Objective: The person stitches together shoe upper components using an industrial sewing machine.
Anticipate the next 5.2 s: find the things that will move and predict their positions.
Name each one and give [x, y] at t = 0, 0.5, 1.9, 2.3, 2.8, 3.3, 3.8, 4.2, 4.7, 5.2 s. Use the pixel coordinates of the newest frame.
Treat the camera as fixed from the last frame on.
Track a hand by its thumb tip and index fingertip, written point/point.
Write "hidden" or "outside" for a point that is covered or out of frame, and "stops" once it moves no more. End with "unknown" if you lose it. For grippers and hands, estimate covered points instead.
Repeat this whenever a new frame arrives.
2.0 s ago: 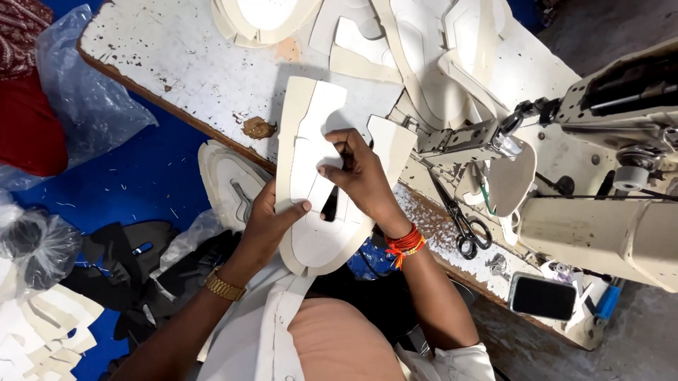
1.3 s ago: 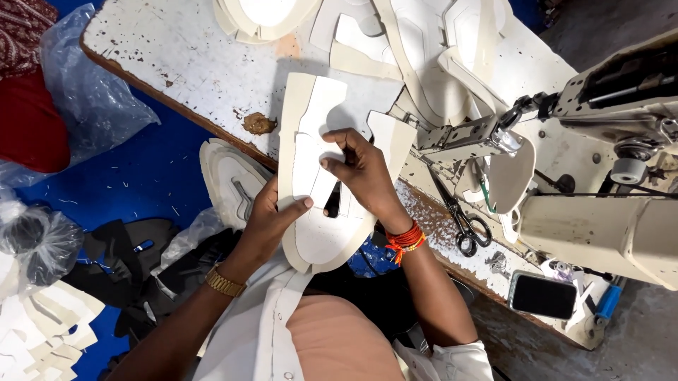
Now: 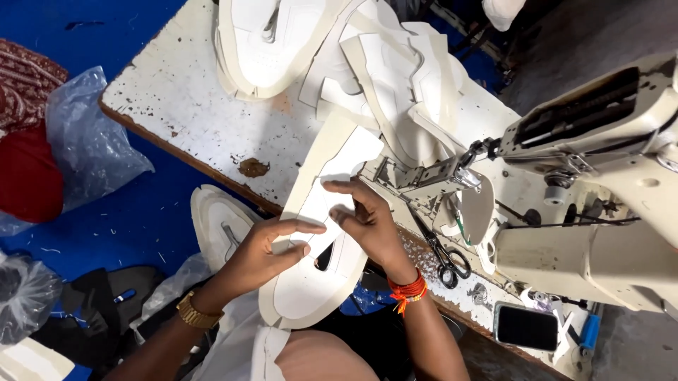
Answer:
white and cream shoe upper: [321, 228] [337, 250] [392, 191] [396, 182] [407, 198] [422, 205] [427, 196] [423, 198] [470, 216] [465, 218]
left hand: [309, 249]/[323, 228] [330, 255]/[343, 246] [408, 181]/[413, 185] [409, 165]/[411, 172] [412, 191]/[421, 191] [426, 197]/[434, 194] [429, 182]/[439, 179] [433, 185]/[442, 181] [434, 191]/[442, 184] [443, 218]/[456, 198]
right hand: [334, 215]/[328, 186] [361, 233]/[365, 216] [447, 213]/[451, 194] [441, 209]/[455, 186] [453, 212]/[462, 186] [453, 218]/[471, 189] [446, 233]/[471, 201] [429, 271]/[451, 238] [549, 274]/[561, 253] [514, 252]/[500, 225]

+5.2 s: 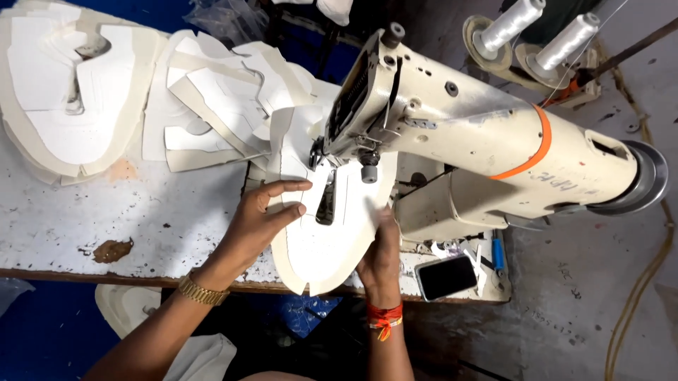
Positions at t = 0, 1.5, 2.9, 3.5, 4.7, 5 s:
white and cream shoe upper: [331, 201] [322, 200] [328, 172] [320, 167] [326, 171] [296, 158]
black scissors: [352, 253] [352, 253] [352, 253] [352, 253] [330, 271] [298, 274]
left hand: [305, 212]/[311, 189] [303, 212]/[306, 191] [320, 182]/[313, 159] [321, 179]/[304, 157] [290, 133]/[288, 124] [261, 157]/[238, 132]
right hand: [382, 212]/[371, 193] [337, 226]/[344, 208] [663, 146]/[645, 148] [650, 201]/[625, 193] [349, 292]/[348, 274] [310, 300]/[312, 264]

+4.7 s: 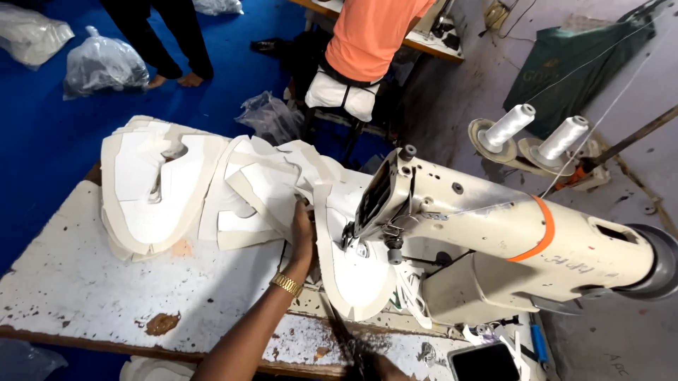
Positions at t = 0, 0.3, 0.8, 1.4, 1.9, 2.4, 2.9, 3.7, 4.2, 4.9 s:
white and cream shoe upper: [344, 241] [319, 229] [319, 239] [314, 235] [320, 229] [321, 248] [307, 254] [325, 263] [329, 261] [327, 249]
black scissors: [347, 341] [321, 341] [275, 294] [279, 312] [348, 332] [374, 334] stops
left hand: [313, 207]/[312, 199] [288, 229]/[269, 207] [279, 246]/[269, 233] [272, 228]/[259, 218] [244, 188]/[232, 174] [329, 242]/[330, 231] [325, 246]/[324, 239] [327, 260]/[325, 240] [330, 255]/[325, 235] [326, 264]/[321, 236]
right hand: [368, 369]/[366, 348] [327, 373]/[330, 334] [294, 328]/[293, 284] [298, 343]/[294, 300] [375, 370]/[367, 339] [354, 300]/[360, 267] [346, 283]/[344, 252] [352, 270]/[347, 237] [350, 266]/[349, 233] [351, 280]/[346, 250]

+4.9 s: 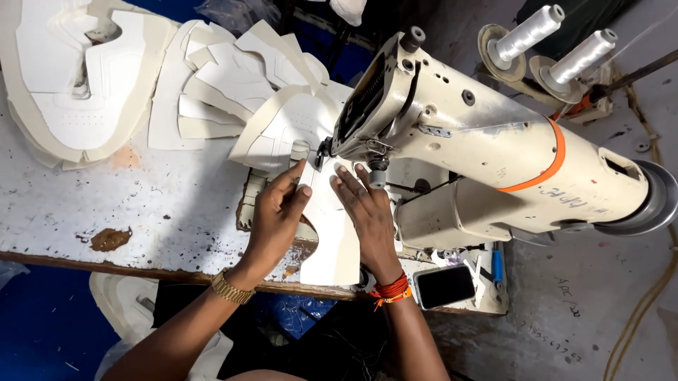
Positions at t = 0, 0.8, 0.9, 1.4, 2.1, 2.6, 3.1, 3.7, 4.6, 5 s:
white and cream shoe upper: [312, 175] [307, 175] [306, 174] [304, 170] [309, 154] [308, 134] [277, 88] stops
left hand: [311, 191]/[305, 159] [315, 160]/[326, 145] [316, 157]/[327, 149] [314, 186]/[295, 147] [313, 153]/[318, 141] [321, 143]/[327, 132] [278, 145]/[272, 117] [261, 222]/[252, 200] [260, 210]/[253, 190] [104, 116]/[42, 111]
right hand: [338, 210]/[334, 177] [353, 209]/[343, 169] [354, 208]/[343, 170] [350, 203]/[347, 165] [349, 204]/[346, 166] [349, 202]/[347, 162] [339, 232]/[349, 215] [339, 161]/[327, 157] [382, 196]/[385, 190] [417, 221]/[425, 221]

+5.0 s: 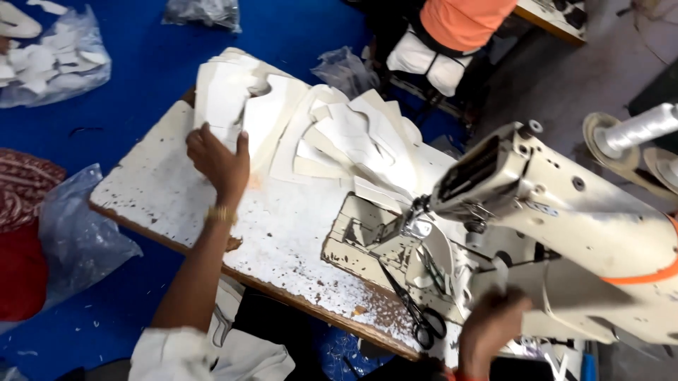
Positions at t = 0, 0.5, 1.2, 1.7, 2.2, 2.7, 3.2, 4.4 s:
white and cream shoe upper: [244, 116] [240, 109] [275, 261] [278, 262] [275, 262] [275, 261] [276, 262] [297, 259]
small white eyestay strip: [500, 275] [406, 326] [362, 301] [270, 255] [266, 256] [268, 255] [270, 258] [295, 264]
left hand: [247, 139]/[211, 129] [230, 118]/[198, 98] [252, 283]/[251, 270] [262, 283]/[264, 272] [263, 280]/[267, 271] [266, 282]/[267, 270] [269, 285]/[268, 273] [282, 289]/[284, 271]
right hand: [493, 289]/[503, 291] [416, 332]/[418, 326] [370, 316]/[368, 299] [276, 265]/[274, 244] [271, 269]/[268, 248] [270, 268]/[267, 247] [275, 260]/[271, 243] [291, 250]/[293, 233]

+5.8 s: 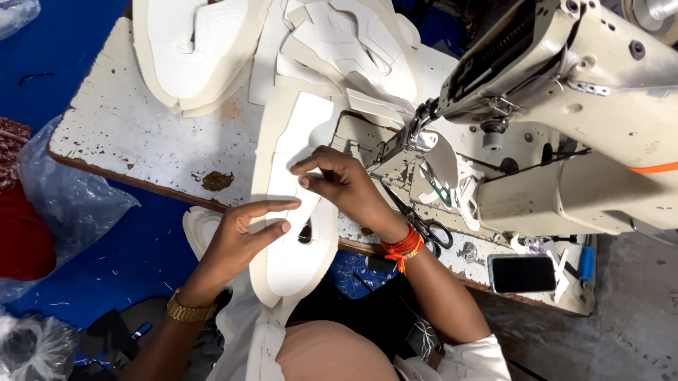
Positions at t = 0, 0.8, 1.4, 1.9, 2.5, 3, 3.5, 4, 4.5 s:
white and cream shoe upper: [299, 196] [279, 210] [275, 207] [329, 230] [353, 192] [344, 168] [343, 162] [355, 178] [376, 176]
small white eyestay strip: [304, 196] [268, 204] [275, 200] [348, 227] [377, 187] [375, 167] [372, 160] [377, 167] [386, 160]
left hand: [289, 227]/[299, 205] [261, 231]/[263, 211] [267, 230]/[276, 209] [313, 242]/[343, 236] [352, 178]/[372, 181] [346, 151]/[362, 158] [348, 143]/[362, 151] [352, 161]/[371, 160] [371, 166]/[388, 160]
right hand: [302, 183]/[294, 171] [265, 188]/[255, 186] [280, 192]/[262, 173] [366, 222]/[370, 195] [406, 189]/[408, 168] [400, 170]/[406, 148] [398, 168]/[406, 147] [400, 171]/[408, 145] [400, 172]/[418, 140]

